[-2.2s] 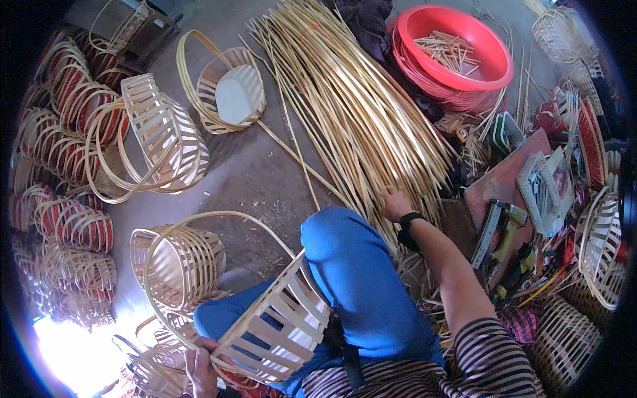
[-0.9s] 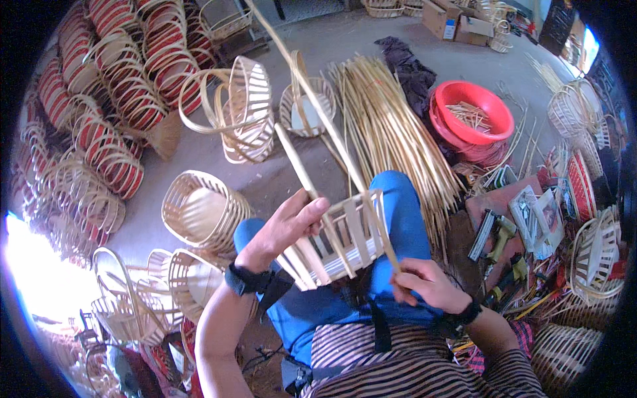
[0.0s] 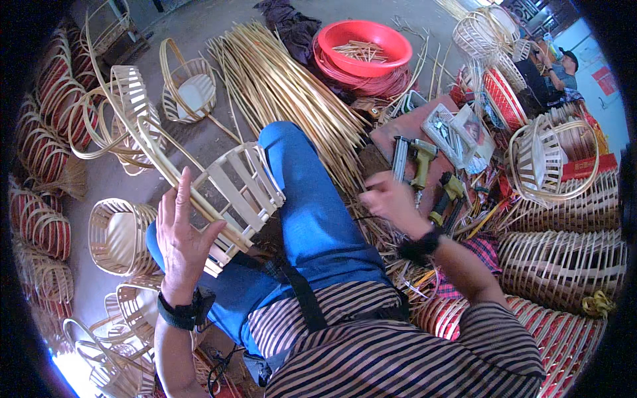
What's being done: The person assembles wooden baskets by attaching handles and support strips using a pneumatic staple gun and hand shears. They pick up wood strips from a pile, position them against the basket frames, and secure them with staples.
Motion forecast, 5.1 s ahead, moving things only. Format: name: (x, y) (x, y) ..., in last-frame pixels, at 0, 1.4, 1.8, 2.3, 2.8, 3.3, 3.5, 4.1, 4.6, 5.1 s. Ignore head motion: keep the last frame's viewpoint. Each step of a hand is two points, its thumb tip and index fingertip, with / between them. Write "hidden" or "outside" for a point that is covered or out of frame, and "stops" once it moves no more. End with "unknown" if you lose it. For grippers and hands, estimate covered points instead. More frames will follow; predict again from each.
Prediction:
slatted wooden basket with handle: (229, 204) (242, 209) (244, 207) (248, 211) (248, 221) (221, 219) (211, 226) (242, 154) (251, 142) (259, 107)
long wood strip: (139, 139) (212, 168) (215, 164) (213, 135) (214, 138) (143, 149) (114, 170) (68, 182) (82, 222) (92, 232)
yellow staple gun with black grip: (447, 197) (277, 279) (276, 277) (212, 241) (219, 237) (422, 179) (456, 188) (467, 206) stops
olive nail gun with silver magazine: (416, 161) (416, 161) (416, 161) (416, 161) (416, 161) (416, 161) (416, 161) (413, 160) (442, 138) (277, 161)
left hand: (222, 219)/(194, 160) (270, 212)/(200, 138) (271, 208)/(205, 134) (204, 115)/(233, 111) (206, 119)/(235, 115) (135, 158)/(133, 121) (114, 124)/(105, 83) (135, 141)/(150, 112) (150, 126)/(149, 99) (162, 129)/(151, 126)
right hand: (369, 195)/(374, 183) (350, 263)/(334, 247) (353, 263)/(341, 247) (327, 205)/(312, 186) (323, 202)/(306, 185) (435, 182)/(439, 156) (455, 193)/(466, 174) (417, 159)/(427, 154) (421, 145)/(417, 145) (264, 193)/(246, 166)

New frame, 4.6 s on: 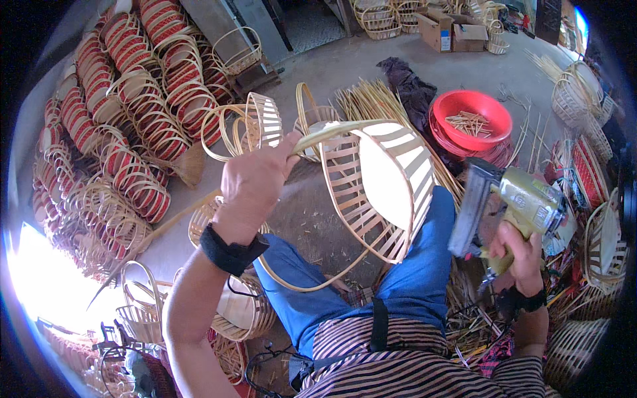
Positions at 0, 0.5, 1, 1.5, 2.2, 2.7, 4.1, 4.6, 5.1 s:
slatted wooden basket with handle: (376, 189) (389, 164) (390, 163) (346, 186) (346, 238) (340, 246) (356, 234) (343, 244) (338, 246)
long wood strip: (214, 197) (224, 208) (226, 207) (251, 119) (265, 60) (284, 107) (277, 165) (285, 161) (300, 164)
olive nail gun with silver magazine: (510, 207) (390, 209) (391, 202) (480, 194) (502, 245) hidden hidden (506, 215) (506, 215)
left hand: (299, 152)/(302, 131) (313, 158)/(303, 152) (316, 158)/(304, 154) (269, 119)/(265, 110) (361, 145)/(358, 141) (308, 116)/(294, 106) (240, 190)/(243, 172) (244, 186)/(254, 152) (254, 186)/(264, 159)
right hand: (504, 217)/(501, 217) (377, 230)/(368, 205) (373, 225)/(365, 204) (480, 199)/(470, 185) (512, 211)/(516, 210) (360, 155)/(371, 161) (366, 140)/(388, 131) (354, 148)/(369, 143) (483, 212)/(498, 200)

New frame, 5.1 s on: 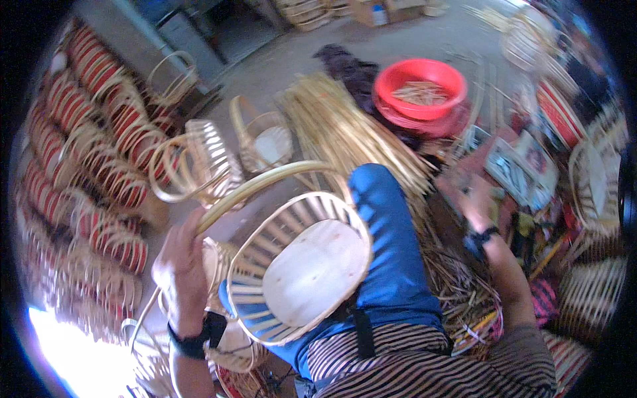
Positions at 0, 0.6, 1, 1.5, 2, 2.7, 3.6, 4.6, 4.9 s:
slatted wooden basket with handle: (301, 267) (303, 267) (295, 271) (295, 272) (289, 280) (292, 281) (287, 276) (277, 286) (271, 290)
long wood strip: (239, 194) (242, 198) (245, 197) (244, 200) (255, 189) (258, 187) (220, 216) (232, 205) (219, 178)
olive nail gun with silver magazine: (468, 189) (475, 194) (312, 269) (331, 236) (299, 261) (309, 257) (333, 211) (334, 243) (318, 242)
left hand: (202, 229)/(202, 201) (228, 214)/(230, 189) (236, 212)/(229, 189) (238, 213)/(228, 193) (253, 195)/(243, 178) (255, 196)/(246, 174) (215, 232)/(197, 212) (231, 215)/(219, 208) (213, 194)/(205, 185)
right hand: (456, 182)/(469, 166) (476, 187)/(479, 181) (402, 217)/(389, 200) (387, 216)/(372, 192) (358, 253)/(337, 220) (355, 250)/(334, 220) (374, 198)/(361, 175) (353, 260)/(321, 242) (344, 231)/(330, 219)

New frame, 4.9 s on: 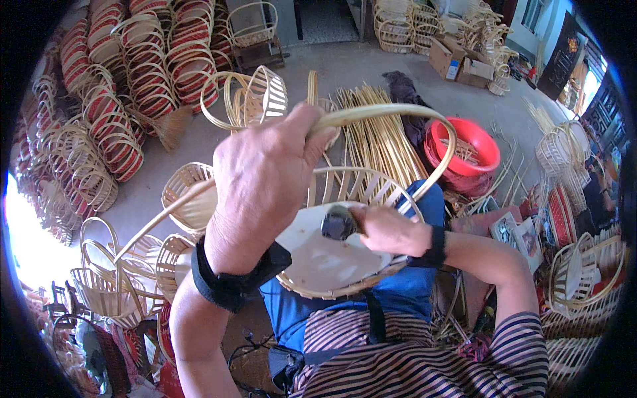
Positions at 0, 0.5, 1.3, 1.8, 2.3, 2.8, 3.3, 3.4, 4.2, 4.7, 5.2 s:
slatted wooden basket with handle: (333, 239) (333, 233) (339, 239) (339, 242) (341, 232) (342, 232) (354, 229) (352, 227) (360, 223) (356, 239) (356, 224)
long wood strip: (343, 116) (311, 124) (291, 150) (295, 187) (309, 137) (366, 126) (372, 109) (371, 105) (373, 106) (367, 100) (347, 80)
olive nail gun with silver magazine: (343, 223) (363, 238) (363, 238) (363, 238) (363, 238) (362, 237) (414, 191) (438, 182) (437, 167) (384, 226) (470, 195)
left hand: (331, 126)/(320, 115) (323, 122)/(294, 101) (271, 174)/(266, 156) (294, 235)/(286, 232) (294, 205)/(293, 202) (308, 213)/(304, 218) (328, 185)/(319, 194) (329, 179)/(317, 190) (339, 175)/(326, 183) (341, 172)/(330, 168) (316, 169)/(309, 166)
right hand: (368, 224)/(358, 209) (332, 191)/(329, 84) (307, 168)/(308, 119) (315, 186)/(309, 139) (290, 174)/(316, 137) (384, 254)/(377, 227) (419, 209)/(409, 187) (433, 205)/(427, 176) (438, 194)/(433, 169) (402, 240)/(400, 180) (464, 216)/(458, 194)

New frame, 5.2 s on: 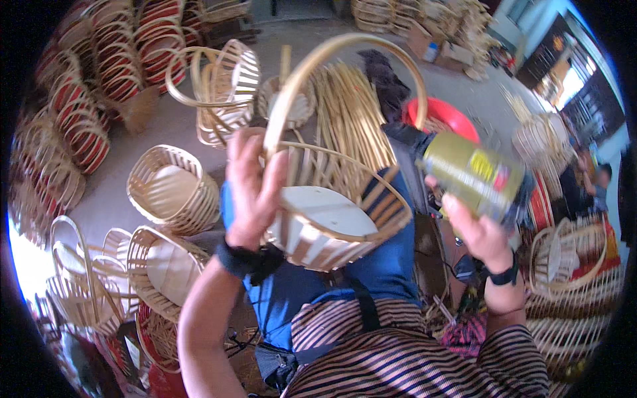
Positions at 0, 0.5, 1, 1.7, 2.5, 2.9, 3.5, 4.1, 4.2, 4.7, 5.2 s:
slatted wooden basket with handle: (333, 207) (289, 195) (269, 238) (251, 262) (291, 233) (268, 244) (229, 276) (222, 286) (222, 285) (225, 287) (227, 289)
long wood strip: (323, 50) (287, 19) (254, 113) (229, 133) (262, 107) (240, 118) (222, 138) (216, 143) (216, 143) (219, 145) (218, 150)
olive nail gun with silver magazine: (466, 177) (459, 239) (453, 234) (461, 232) stops
long wood strip: hidden hidden hidden hidden (403, 186) (390, 176) hidden hidden hidden hidden hidden
left hand: (287, 147)/(280, 145) (218, 141)/(213, 163) (221, 210)/(213, 228) (184, 244)/(187, 256) (241, 230)/(237, 193) (213, 240)/(204, 213) (157, 251)/(149, 233) (155, 237)/(148, 220) (156, 237)/(150, 219) (157, 238)/(153, 220) (154, 250)/(149, 230)
right hand: (450, 197)/(444, 175) (466, 229)/(464, 230) (455, 225)/(461, 219) (399, 207)/(403, 204) (430, 237)/(425, 242) (416, 233)/(412, 243) (394, 242)/(398, 236) (342, 234)/(342, 231) (354, 232)/(355, 232) (350, 232)/(348, 229) (332, 230)/(332, 223)

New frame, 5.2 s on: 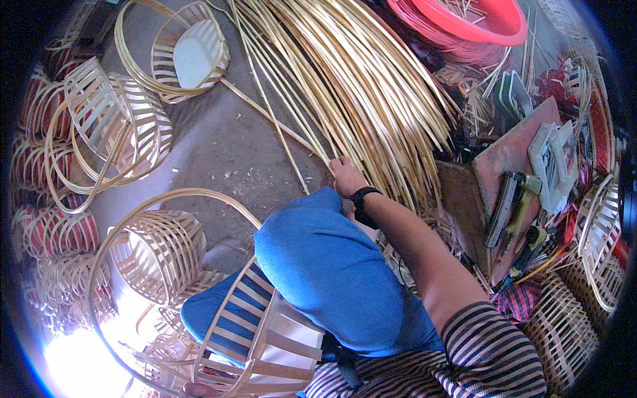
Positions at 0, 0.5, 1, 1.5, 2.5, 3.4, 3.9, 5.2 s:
slatted wooden basket with handle: (257, 333) (259, 321) (274, 304) (288, 292) (288, 271) (288, 276) (290, 272) (291, 318)
long wood strip: (159, 197) (156, 192) (135, 185) (166, 232) (164, 205) (177, 223) (191, 221) (270, 308)
yellow staple gun with black grip: (530, 247) (530, 247) (530, 247) (530, 247) (530, 247) (527, 188) (531, 221) (409, 342)
long wood strip: (284, 99) (298, 100) (338, 92) (224, 248) (189, 229) (249, 263) (261, 260) (276, 305)
left hand: (190, 354)/(174, 339) (200, 360)/(184, 346) (217, 322)/(199, 304) (286, 265)/(253, 250) (256, 227)/(185, 186) (309, 271)/(255, 222) (320, 266)/(266, 218) (234, 290)/(179, 284)
right hand: (343, 168)/(340, 159) (346, 169)/(349, 146) (417, 149)/(406, 152) (331, 337)/(336, 329) (300, 293)/(316, 292) (521, 186)/(526, 183) (527, 223)/(528, 211) (415, 321)/(415, 303)

